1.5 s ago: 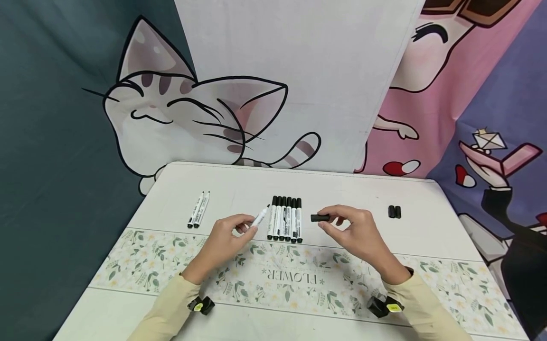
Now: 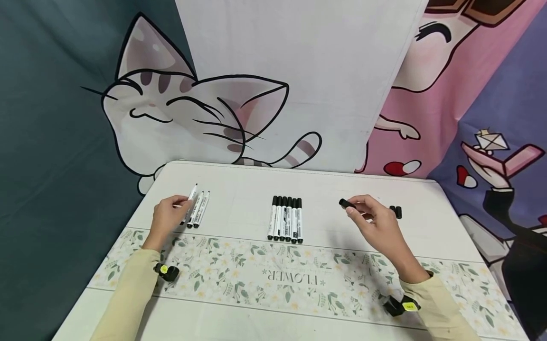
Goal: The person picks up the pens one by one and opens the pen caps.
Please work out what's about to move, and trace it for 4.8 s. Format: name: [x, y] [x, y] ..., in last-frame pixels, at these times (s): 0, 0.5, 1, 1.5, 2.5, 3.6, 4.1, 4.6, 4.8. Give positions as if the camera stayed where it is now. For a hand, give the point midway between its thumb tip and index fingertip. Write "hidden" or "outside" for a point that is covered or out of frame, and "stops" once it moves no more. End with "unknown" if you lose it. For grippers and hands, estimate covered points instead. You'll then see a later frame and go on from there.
white marker pen: [190, 199] [190, 206] [191, 207] [191, 208] hidden [190, 211] stops
black pen cap: [346, 204] [353, 203] [359, 200] [368, 199] [383, 194] [405, 199] [405, 208] [404, 213] [404, 214]
left hand: [188, 201] [187, 205] [187, 207] [188, 207] [211, 196] [235, 215] [244, 221] [252, 223] [253, 223]
right hand: [348, 207] [354, 206] [362, 205] [371, 203] [387, 198] [409, 203] [411, 209] stops

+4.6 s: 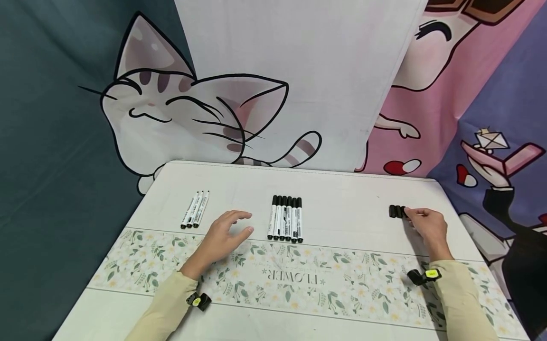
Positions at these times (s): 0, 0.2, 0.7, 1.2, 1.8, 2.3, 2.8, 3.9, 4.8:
white marker pen: [272, 222] [272, 222] [272, 222] [272, 222] [272, 222] [272, 220] [271, 220] [263, 209] [269, 226]
black pen cap: [274, 200] [274, 200] [274, 200] [274, 200] [274, 200] [274, 200] [274, 200] [275, 190] [294, 209]
left hand: [252, 223] [253, 223] [257, 215] [264, 215] [271, 215] [272, 217] [271, 218] [260, 212] [271, 226]
right hand: [410, 211] [412, 212] [402, 200] [365, 201] [327, 215] [315, 227] [313, 227] [319, 217] [309, 209]

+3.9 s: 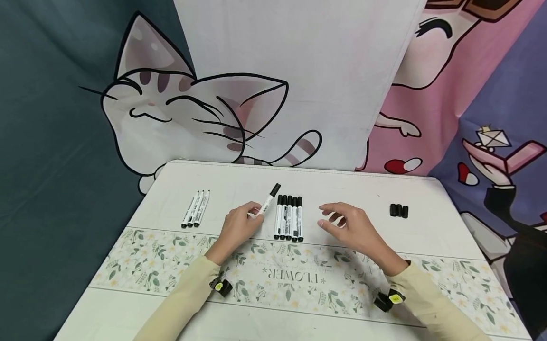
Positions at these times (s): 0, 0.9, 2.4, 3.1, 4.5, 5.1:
white marker pen: [263, 208] [269, 225] [276, 229] [275, 237] stops
black pen cap: [275, 189] [294, 209] [303, 222] [303, 228] [304, 235] [302, 236]
left hand: [261, 212] [271, 225] [281, 232] [282, 238] [281, 240] [280, 242]
right hand: [319, 216] [309, 208] [302, 224] [301, 231] [304, 239] [303, 240]

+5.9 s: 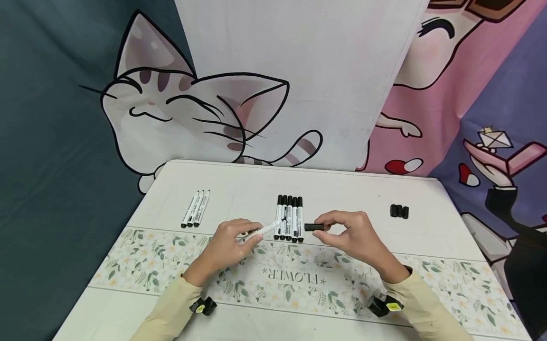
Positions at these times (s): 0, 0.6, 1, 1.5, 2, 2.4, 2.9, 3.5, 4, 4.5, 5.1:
white marker pen: [261, 231] [237, 212] [220, 201] [198, 195] [186, 197] [185, 201] [186, 204] [187, 205] stops
black pen cap: [314, 227] [326, 219] [335, 216] [344, 210] [354, 205] [363, 202] [374, 202] [391, 196] [399, 193] [408, 189] [417, 196]
left hand: [262, 234] [235, 217] [217, 205] [195, 199] [183, 201] [180, 204] [182, 206] [183, 207] [182, 201] [197, 195] [223, 203]
right hand: [315, 232] [327, 224] [334, 220] [345, 214] [356, 210] [366, 208] [377, 207] [394, 201] [401, 198] [413, 193] [419, 200]

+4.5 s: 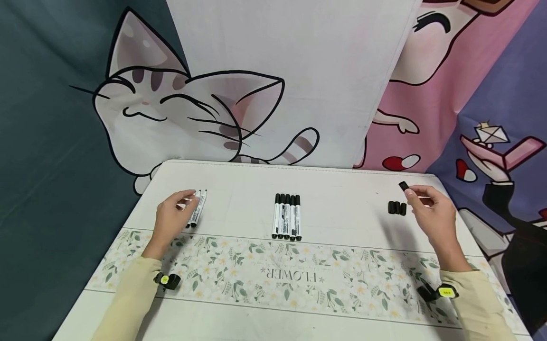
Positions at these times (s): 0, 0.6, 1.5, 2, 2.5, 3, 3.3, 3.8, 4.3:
black pen cap: [404, 187] [414, 193] [409, 205] stops
left hand: [194, 196] [220, 203] [248, 208] [255, 209] [268, 208] [275, 212] [277, 213] [275, 214] [268, 216]
right hand: [410, 191] [416, 197] [416, 207] [418, 203] [399, 188] [355, 203] [331, 214] [316, 215] [313, 211]

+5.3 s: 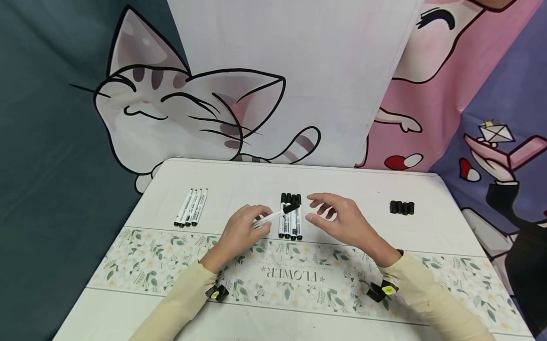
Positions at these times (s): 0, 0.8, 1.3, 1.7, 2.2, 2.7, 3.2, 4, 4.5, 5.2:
white marker pen: [268, 218] [274, 224] [276, 225] [276, 228] [274, 229] [270, 224] [249, 208] [204, 194] [185, 195] [180, 201]
black pen cap: [291, 207] [300, 216] [301, 214] [301, 217] [302, 219] [303, 215] [314, 211] [330, 208] [341, 205] [357, 206]
left hand: [269, 220] [277, 224] [284, 227] [283, 228] [283, 229] [276, 226] [250, 212] [200, 197] [182, 197] [176, 202]
right hand: [307, 208] [297, 220] [299, 217] [298, 222] [299, 223] [302, 220] [315, 215] [331, 211] [344, 208] [360, 211]

